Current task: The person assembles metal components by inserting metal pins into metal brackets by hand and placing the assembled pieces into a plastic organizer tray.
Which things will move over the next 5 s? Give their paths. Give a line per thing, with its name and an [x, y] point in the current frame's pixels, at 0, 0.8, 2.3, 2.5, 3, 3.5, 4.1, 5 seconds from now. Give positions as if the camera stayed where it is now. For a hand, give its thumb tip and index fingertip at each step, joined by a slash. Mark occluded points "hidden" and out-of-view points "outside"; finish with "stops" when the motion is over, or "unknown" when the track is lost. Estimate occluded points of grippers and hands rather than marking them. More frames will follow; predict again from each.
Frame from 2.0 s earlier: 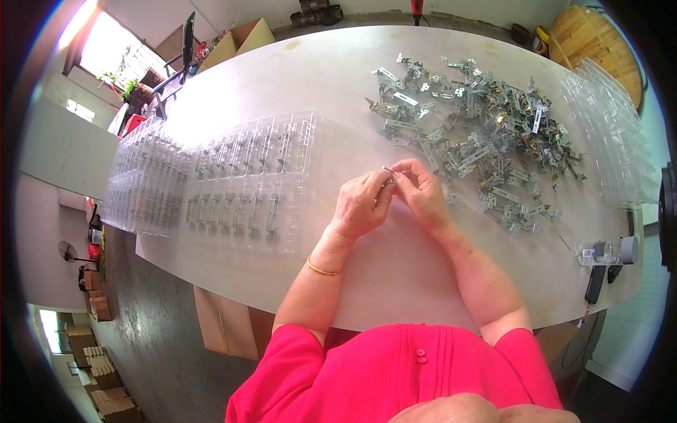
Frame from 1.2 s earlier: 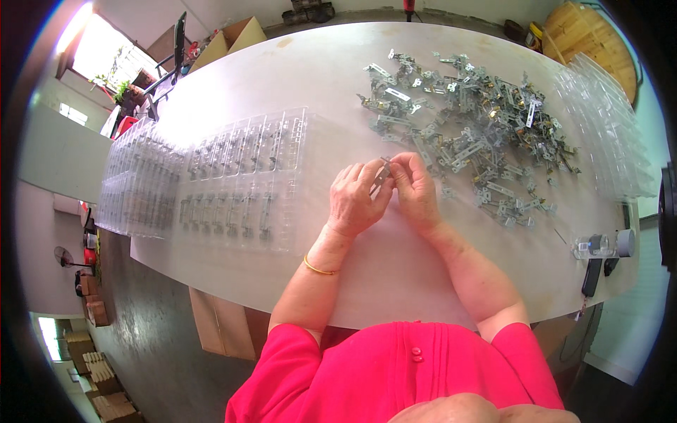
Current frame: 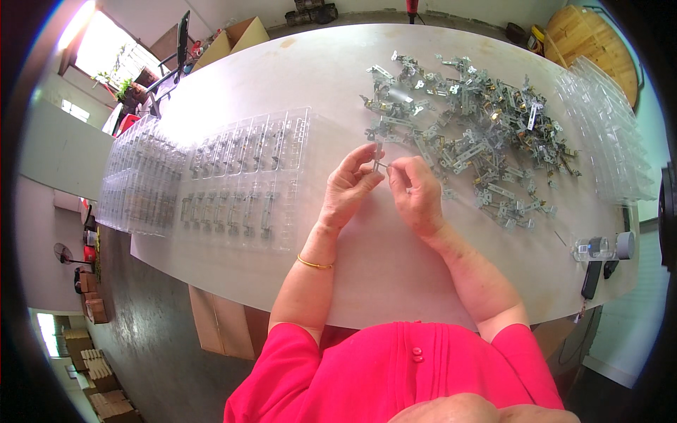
thin metal pin: [383, 165] [385, 168] [404, 151] [397, 151] [381, 165] stops
slotted metal bracket: [377, 157] [376, 157] [383, 163] [356, 159] [282, 202] [290, 200] [288, 214] [288, 214]
left hand: [379, 176]/[373, 145] [379, 175]/[371, 145] [385, 169]/[378, 163] [352, 175]/[344, 169] [279, 209]/[273, 211] [285, 212]/[276, 214] outside outside/[320, 414]
right hand: [392, 171]/[395, 168] [393, 171]/[396, 171] [409, 151]/[406, 149] [403, 155]/[400, 153] [387, 168]/[386, 169] stops

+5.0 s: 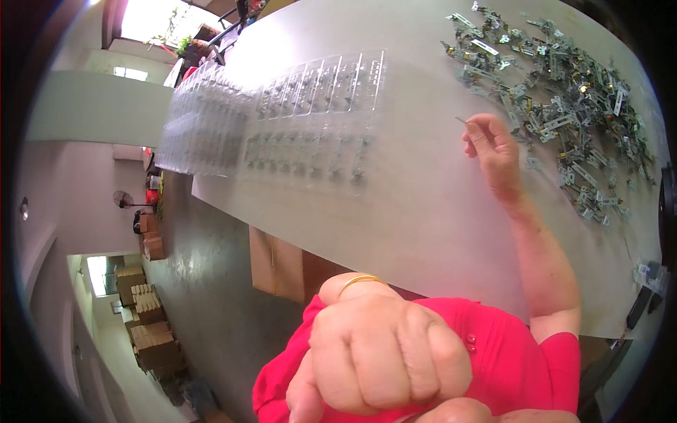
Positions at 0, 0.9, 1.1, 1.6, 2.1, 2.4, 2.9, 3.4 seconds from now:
left hand: [302, 418]/[345, 387] [304, 418]/[360, 387] [312, 419]/[352, 378] [290, 413]/[342, 372] [321, 170]/[326, 178] [324, 167]/[324, 166] [334, 166]/[334, 162] [355, 176]/[353, 162]

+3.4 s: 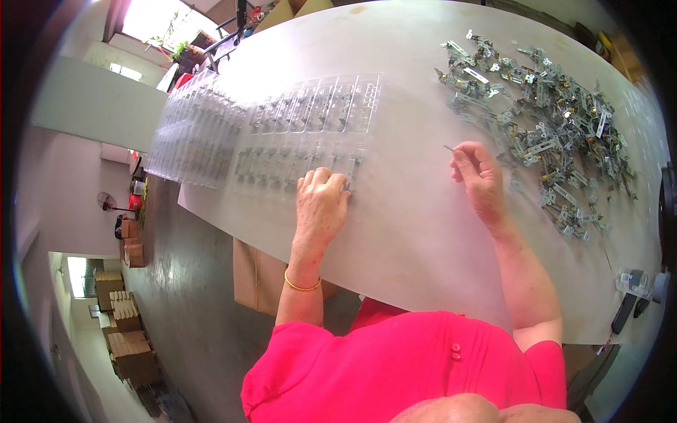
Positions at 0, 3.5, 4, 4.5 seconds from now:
thin metal pin: [450, 148] hidden hidden [399, 183]
left hand: [346, 194]/[344, 181] [578, 389]/[560, 397] [575, 389]/[561, 392] [619, 309]/[603, 309]

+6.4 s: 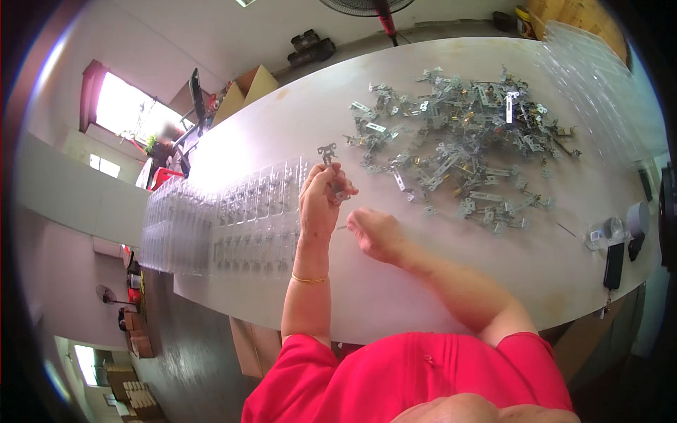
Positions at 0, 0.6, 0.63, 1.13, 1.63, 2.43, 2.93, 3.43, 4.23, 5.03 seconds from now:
thin metal pin: [342, 227] [366, 191] [366, 192] [366, 196] [364, 194] [370, 190] [365, 196] [365, 194] [380, 187] [378, 185]
slotted metal bracket: [333, 172] [357, 193] [357, 194] [357, 196] [364, 203] [353, 197] [358, 198] [361, 202] [378, 205] [359, 200]
left hand: [327, 168]/[339, 165] [346, 197]/[355, 200] [347, 197]/[356, 201] [347, 200]/[350, 201] [356, 207]/[357, 205] [344, 201]/[354, 205] [346, 201]/[355, 205] [351, 205]/[353, 207] [366, 209]/[368, 212] [330, 200]/[350, 193]
right hand: [352, 228]/[353, 224] [372, 197]/[373, 199] [372, 198]/[373, 199] [371, 201]/[373, 200] [370, 201]/[370, 197] [373, 197]/[374, 198] [369, 201]/[372, 203] [370, 199]/[372, 195] [381, 191]/[376, 195] [379, 189]/[376, 192]

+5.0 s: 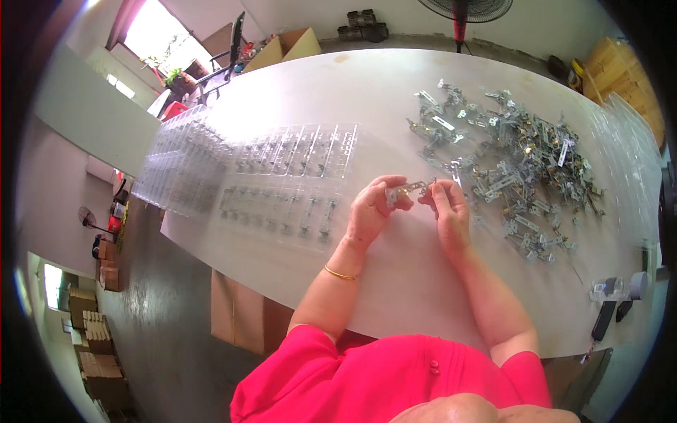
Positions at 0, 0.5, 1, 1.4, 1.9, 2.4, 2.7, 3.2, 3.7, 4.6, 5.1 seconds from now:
thin metal pin: [435, 182] [425, 188] [411, 189] [411, 191] [412, 190] [425, 182] [413, 189] [413, 190] [411, 193] [432, 177] [415, 186]
slotted metal bracket: [407, 190] [396, 188] [401, 189] [400, 192] [403, 195] [404, 191] [396, 192] [404, 196] [404, 206] [419, 195] [406, 179]
left hand: [382, 181]/[404, 180] [387, 182]/[398, 175] [393, 187]/[403, 192] [395, 188]/[403, 192] [405, 198]/[403, 199] [398, 190]/[405, 196] [391, 185]/[402, 193] [400, 195]/[405, 198] [412, 207]/[408, 207] [402, 202]/[411, 193] [404, 197]/[404, 175]
right hand: [435, 187]/[430, 188] [428, 191]/[424, 192] [414, 198]/[414, 198] [415, 199]/[418, 198] [416, 199]/[420, 193] [427, 191]/[427, 192] [417, 196]/[418, 197] [418, 197]/[419, 196] [418, 198]/[414, 195] [435, 183]/[431, 181] [422, 195]/[422, 191]

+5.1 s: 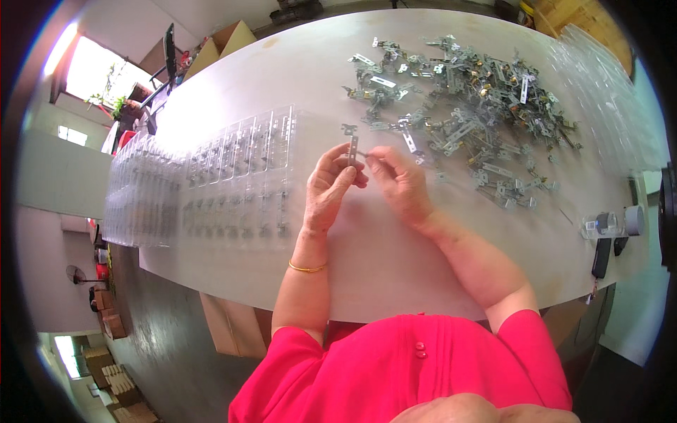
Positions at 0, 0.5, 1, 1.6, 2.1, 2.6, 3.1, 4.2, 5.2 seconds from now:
thin metal pin: [363, 154] [361, 160] [375, 144] [378, 144] [376, 143] [361, 153] [358, 156] [345, 184] [342, 188]
slotted metal bracket: [352, 149] [356, 151] [363, 156] [366, 167] [341, 147] [271, 134] [280, 131] hidden hidden
left hand: [353, 169]/[350, 145] [360, 175]/[351, 146] [357, 175]/[360, 155] [370, 175]/[362, 167] [337, 161]/[333, 159] [267, 136]/[261, 140] [277, 141]/[272, 141] [378, 121]/[373, 118] [358, 122]/[357, 122]
right hand: [372, 162]/[371, 158] [373, 168]/[375, 168] [381, 151]/[378, 149] [384, 146]/[380, 149] [378, 149]/[375, 150] [366, 159]/[366, 162] [364, 163]/[365, 165] [351, 185]/[353, 183] [351, 189]/[348, 186]

